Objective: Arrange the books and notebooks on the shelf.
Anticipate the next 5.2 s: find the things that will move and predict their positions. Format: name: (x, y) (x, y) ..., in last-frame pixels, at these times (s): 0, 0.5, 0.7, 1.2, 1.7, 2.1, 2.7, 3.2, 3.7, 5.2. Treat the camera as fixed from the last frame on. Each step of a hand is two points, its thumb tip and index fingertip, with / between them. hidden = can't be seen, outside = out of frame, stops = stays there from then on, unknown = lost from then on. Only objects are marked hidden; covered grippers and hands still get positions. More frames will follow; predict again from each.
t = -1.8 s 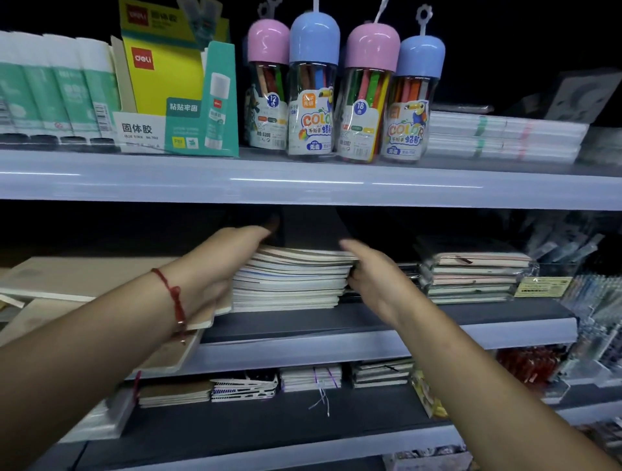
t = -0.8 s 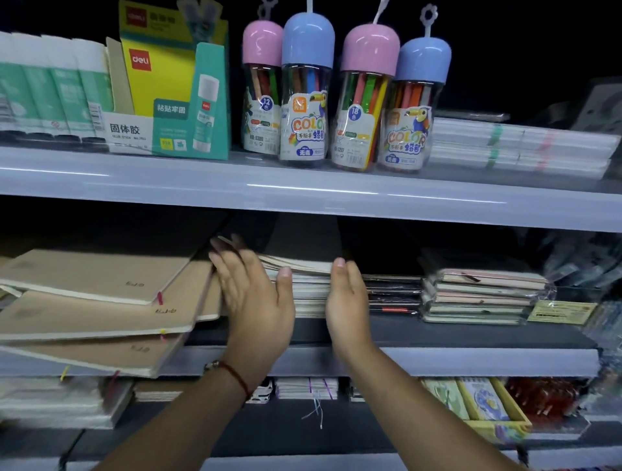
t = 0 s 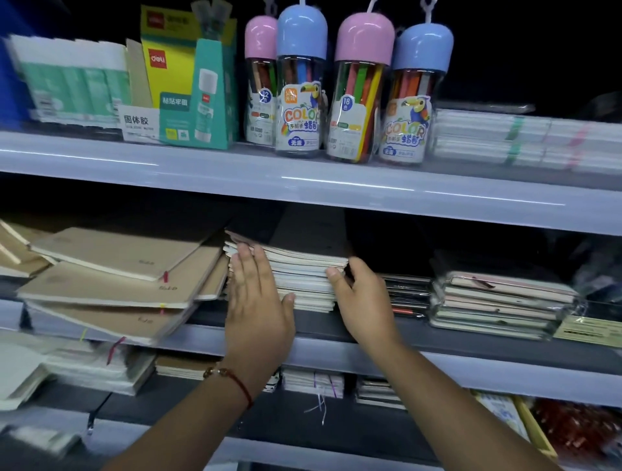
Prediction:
stack of grey notebooks with dark spines: (296, 267) (270, 260) stops
tan notebooks with ribbon bookmarks: (126, 277) (126, 277) (150, 272) (124, 270) (147, 271) (114, 270) (135, 270) (143, 270) (142, 269) (173, 257)
left hand: (289, 290)/(252, 249) (205, 303)/(211, 260) (99, 306)/(130, 249) (38, 298)/(100, 231) (75, 289)/(98, 238) (4, 321)/(90, 237) (57, 315)/(107, 242) (78, 311)/(111, 234) (79, 303)/(114, 226) (114, 281)/(132, 244)
right hand: (328, 266)/(343, 286) (281, 300)/(279, 268) (175, 305)/(179, 259) (116, 293)/(156, 252) (168, 283)/(189, 246) (92, 314)/(152, 250) (131, 329)/(160, 248) (150, 314)/(165, 244) (131, 306)/(176, 237) (180, 272)/(205, 239)

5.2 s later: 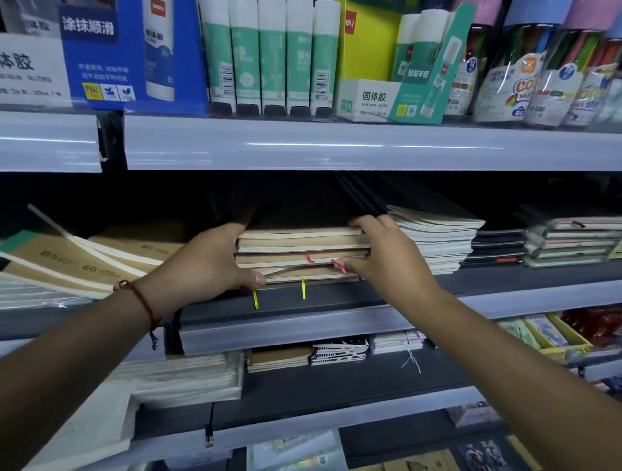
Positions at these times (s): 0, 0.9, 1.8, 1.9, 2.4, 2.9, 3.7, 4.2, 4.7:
tan notebooks with ribbon bookmarks: (301, 248) (285, 247) (288, 239) (288, 237) (285, 244) (291, 245) (302, 239) (305, 242) (303, 245)
left hand: (266, 282)/(262, 241) (232, 287)/(247, 228) (245, 249)/(232, 193) (243, 247)/(221, 177) (243, 216)/(242, 232) (235, 204)/(241, 229) (244, 219)/(254, 223) (244, 196)/(254, 214) (284, 276)/(271, 201)
right hand: (336, 260)/(348, 223) (311, 265)/(350, 215) (388, 210)/(364, 227) (388, 222)/(364, 238) (329, 218)/(342, 235) (327, 240)/(334, 251) (353, 229)/(351, 234) (359, 221)/(356, 231) (334, 279)/(348, 220)

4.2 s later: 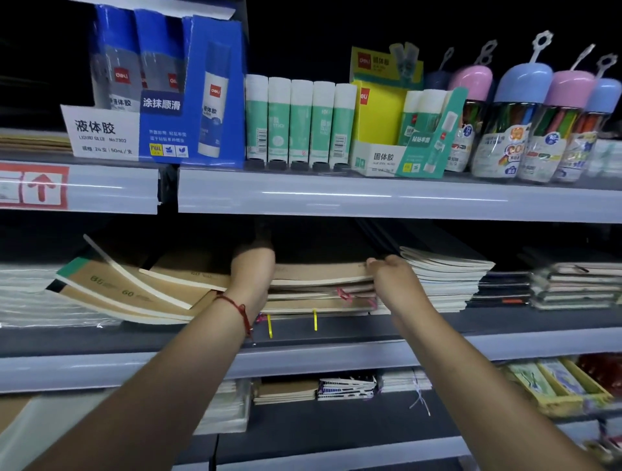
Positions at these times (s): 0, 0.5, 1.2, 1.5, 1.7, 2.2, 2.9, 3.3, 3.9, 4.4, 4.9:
kraft B5 NoteBook bunch: (141, 286) (141, 286) (141, 286) (141, 286) (141, 286) (141, 286) (141, 286) (141, 286) (141, 286) (141, 286) (155, 290)
left hand: (264, 232)/(272, 248) (298, 307)/(289, 238) (289, 298)/(273, 233) (279, 291)/(270, 226) (289, 283)/(273, 265) (285, 280)/(268, 282) (263, 248)/(268, 261) (278, 244)/(270, 248) (293, 293)/(273, 261) (151, 331)/(134, 288) (118, 320)/(110, 266)
right hand: (368, 259)/(366, 267) (344, 313)/(358, 257) (348, 299)/(359, 259) (355, 282)/(359, 254) (347, 284)/(358, 255) (356, 287)/(360, 257) (364, 256)/(365, 252) (364, 275)/(368, 261) (341, 315)/(342, 265) (245, 306)/(231, 281) (249, 295)/(233, 274)

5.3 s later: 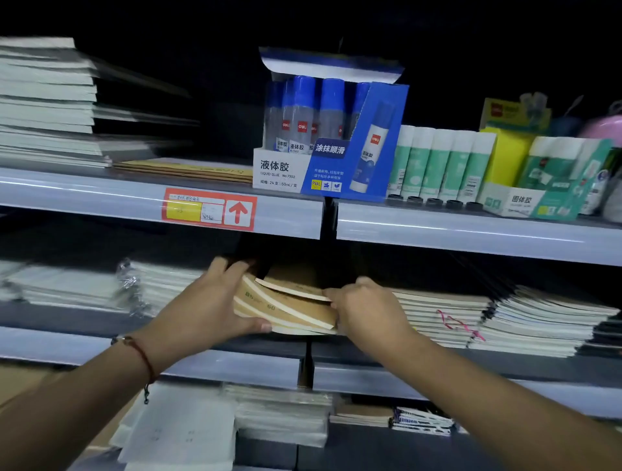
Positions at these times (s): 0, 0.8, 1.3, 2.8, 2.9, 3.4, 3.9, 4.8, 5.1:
kraft B5 NoteBook bunch: (290, 303) (311, 310) (295, 345) (319, 316) (318, 315) (313, 296) (306, 290) (317, 286) (322, 288)
left hand: (273, 328)/(254, 263) (262, 365)/(270, 313) (260, 300)/(265, 293) (282, 378)/(287, 326) (281, 370)/(284, 322) (285, 328)/(275, 295) (287, 302)/(275, 292) (287, 304)/(274, 285) (296, 322)/(302, 285)
right hand: (340, 309)/(321, 293) (357, 303)/(336, 315) (326, 367)/(316, 325) (337, 400)/(335, 316) (342, 394)/(323, 329) (351, 327)/(322, 290) (328, 309)/(325, 293) (354, 318)/(357, 288) (350, 337)/(359, 303)

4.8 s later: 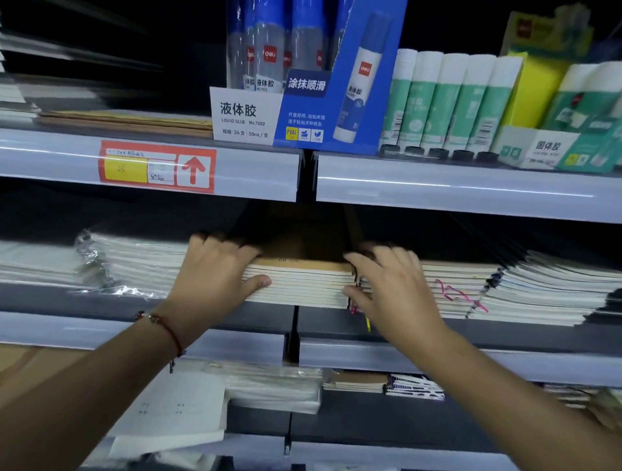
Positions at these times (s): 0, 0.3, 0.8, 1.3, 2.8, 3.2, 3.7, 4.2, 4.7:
left hand: (270, 277)/(256, 256) (281, 296)/(287, 256) (285, 306)/(286, 257) (290, 303)/(297, 253) (403, 386)/(396, 379) (403, 382)/(395, 374) (404, 410)/(396, 380) outside/(185, 448) (7, 450)/(16, 387)
right hand: (344, 290)/(347, 257) (339, 311)/(349, 274) (327, 307)/(350, 268) (342, 315)/(347, 281) (452, 399)/(455, 394) (434, 399)/(441, 383) (435, 418)/(435, 382) (289, 469)/(287, 415) (99, 440)/(113, 389)

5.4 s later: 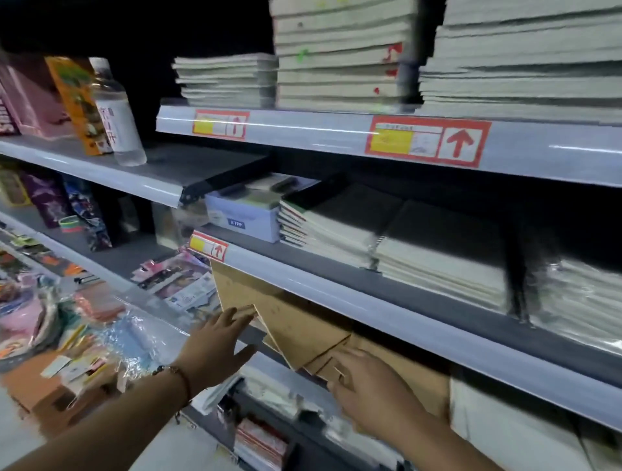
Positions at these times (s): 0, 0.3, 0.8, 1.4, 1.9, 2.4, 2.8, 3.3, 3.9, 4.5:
stack of thin brown exercise books: (236, 289) (232, 287) (245, 290) (251, 298) (250, 291) (253, 292) (251, 292) (255, 297) (253, 318) (238, 319)
stack of brown exercise books with curled covers: (301, 332) (293, 324) (312, 331) (323, 340) stops
left hand: (259, 346)/(253, 317) (218, 325)/(227, 298) (225, 319)/(235, 308) (239, 311)/(231, 274) (242, 302)/(244, 279) (242, 298)/(243, 276) (243, 304)/(242, 268) (256, 314)/(258, 289) (272, 323)/(273, 299) (269, 349)/(273, 306)
right hand: (331, 374)/(325, 349) (269, 354)/(276, 327) (289, 352)/(283, 320) (254, 336)/(261, 317) (241, 312)/(259, 304) (263, 323)/(284, 307) (260, 328)/(285, 308) (253, 338)/(274, 310) (248, 371)/(255, 346) (264, 383)/(276, 358)

